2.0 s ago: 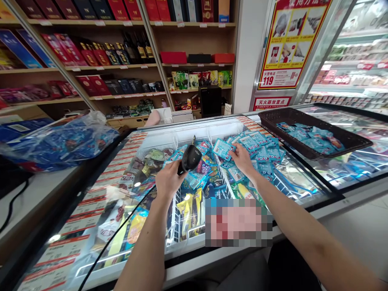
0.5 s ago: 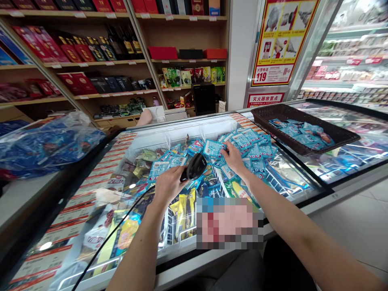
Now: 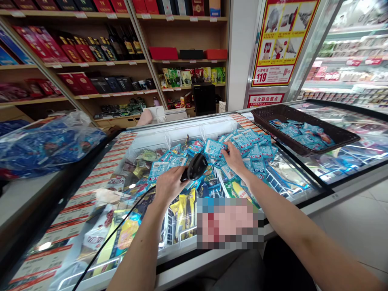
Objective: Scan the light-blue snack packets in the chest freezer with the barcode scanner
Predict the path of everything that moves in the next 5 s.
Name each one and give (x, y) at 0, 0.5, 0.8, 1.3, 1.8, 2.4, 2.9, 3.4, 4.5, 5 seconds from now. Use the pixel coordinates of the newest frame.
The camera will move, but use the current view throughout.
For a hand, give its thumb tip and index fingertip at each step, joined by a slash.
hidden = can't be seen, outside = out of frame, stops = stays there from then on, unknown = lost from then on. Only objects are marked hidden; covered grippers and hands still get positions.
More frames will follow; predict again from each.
black corded barcode scanner: (195, 167) (182, 160) (182, 161) (153, 157) (129, 158) (123, 161) (151, 156) (192, 165) (199, 162) (202, 164)
light-blue snack packet: (159, 170) (159, 170) (159, 170) (159, 170) (159, 170) (166, 173) (204, 155) (216, 152) stops
left hand: (187, 178)/(187, 168) (178, 173)/(174, 164) (178, 172)/(173, 165) (156, 167)/(147, 165) (136, 168)/(127, 167) (131, 169)/(122, 170) (154, 168)/(144, 164) (185, 176)/(184, 167) (195, 172)/(191, 164) (196, 174)/(194, 166)
right hand: (223, 150)/(222, 145) (226, 146)/(227, 142) (218, 155)/(224, 145) (216, 152)/(221, 146) (180, 170)/(174, 163) (160, 185)/(168, 166) (209, 157)/(209, 140) (225, 151)/(222, 144) (230, 147)/(224, 140) (229, 149)/(223, 141)

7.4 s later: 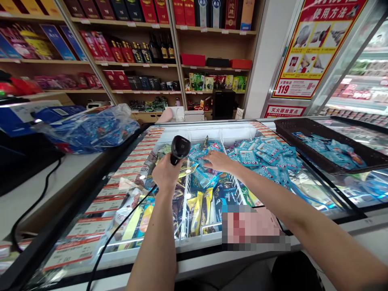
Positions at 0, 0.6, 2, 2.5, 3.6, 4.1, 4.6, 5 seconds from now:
black corded barcode scanner: (179, 149) (187, 151) (220, 165) (218, 162) (186, 151) (185, 151) (210, 159) (224, 158)
light-blue snack packet: hidden (220, 163) (239, 151) (240, 151) hidden hidden hidden hidden
light-blue snack packet: hidden hidden hidden hidden hidden (210, 154) (249, 146) (250, 145)
left hand: (183, 158)/(174, 157) (190, 160)/(181, 159) (213, 174)/(213, 165) (211, 172)/(209, 163) (186, 161)/(179, 156) (186, 161)/(179, 155) (205, 168)/(202, 160) (218, 167)/(214, 160)

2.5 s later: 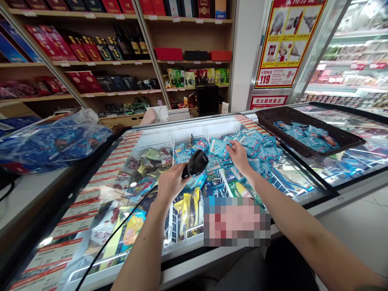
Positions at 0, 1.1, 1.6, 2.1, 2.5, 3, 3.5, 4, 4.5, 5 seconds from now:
black corded barcode scanner: (196, 164) (159, 156) (157, 157) (188, 161) (204, 158) (210, 157) (211, 159) stops
light-blue snack packet: hidden hidden (190, 156) (227, 143) stops
left hand: (189, 175)/(188, 166) (162, 166)/(154, 162) (160, 167)/(153, 162) (183, 172)/(179, 163) (197, 169)/(193, 161) (204, 167)/(200, 159) stops
right hand: (228, 147)/(228, 144) (197, 155)/(193, 149) (190, 162)/(190, 150) (232, 144)/(236, 146) (236, 143)/(239, 147) (235, 144)/(237, 148) (235, 144)/(237, 148) (235, 144)/(239, 148) (235, 144)/(240, 148) (235, 144)/(236, 144)

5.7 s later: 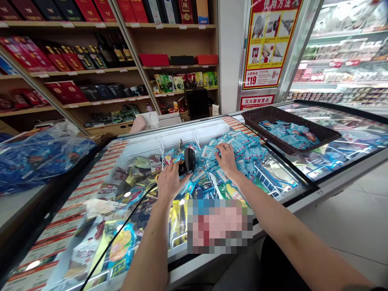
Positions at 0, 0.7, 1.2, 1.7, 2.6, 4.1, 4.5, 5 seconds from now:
black corded barcode scanner: (187, 162) (183, 159) (183, 159) (183, 159) (183, 159) (240, 143) (220, 161) (209, 152)
left hand: (189, 173)/(181, 161) (178, 166)/(160, 149) (184, 178)/(173, 154) (181, 177)/(191, 201) (191, 164)/(195, 171) (188, 172)/(179, 166) (193, 172)/(182, 166) (178, 166)/(168, 165)
right hand: (217, 153)/(215, 147) (214, 155)/(209, 134) (215, 165)/(206, 142) (232, 156)/(226, 182) (225, 162)/(226, 175) (241, 153)/(239, 152) (229, 172)/(230, 172) (217, 164)/(216, 162)

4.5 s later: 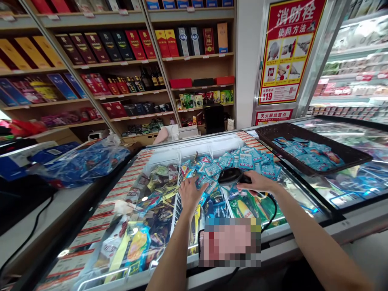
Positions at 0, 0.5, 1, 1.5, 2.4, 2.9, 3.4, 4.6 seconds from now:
black corded barcode scanner: (232, 176) (222, 167) (220, 170) (217, 174) (216, 173) (234, 158) (237, 157) (230, 160)
light-blue snack packet: (191, 174) (195, 174) (193, 172) (195, 172) (195, 172) (176, 177) (176, 181) (176, 181)
left hand: (207, 183)/(198, 177) (194, 177)/(186, 175) (191, 176)/(186, 175) (193, 176)/(187, 175) (194, 176)/(188, 174) (178, 178)/(165, 174) (202, 176)/(201, 164) (196, 172)/(195, 171)
right hand: (241, 188)/(241, 187) (229, 178)/(229, 176) (224, 180)/(226, 180) (222, 183)/(222, 180) (221, 182)/(222, 179) (234, 166)/(234, 166) (236, 163)/(236, 164) (231, 170)/(231, 169)

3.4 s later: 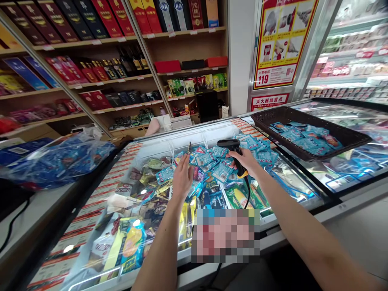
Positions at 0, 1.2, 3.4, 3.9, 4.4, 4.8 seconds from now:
black corded barcode scanner: (231, 146) (223, 150) (215, 158) (211, 163) (210, 169) (210, 169)
left hand: (193, 169)/(191, 156) (187, 165)/(185, 164) unknown
right hand: (230, 153)/(230, 154) (224, 161)/(224, 160) (223, 166)/(223, 160) (221, 169)/(218, 161) (219, 176)/(218, 168) (219, 176)/(218, 168)

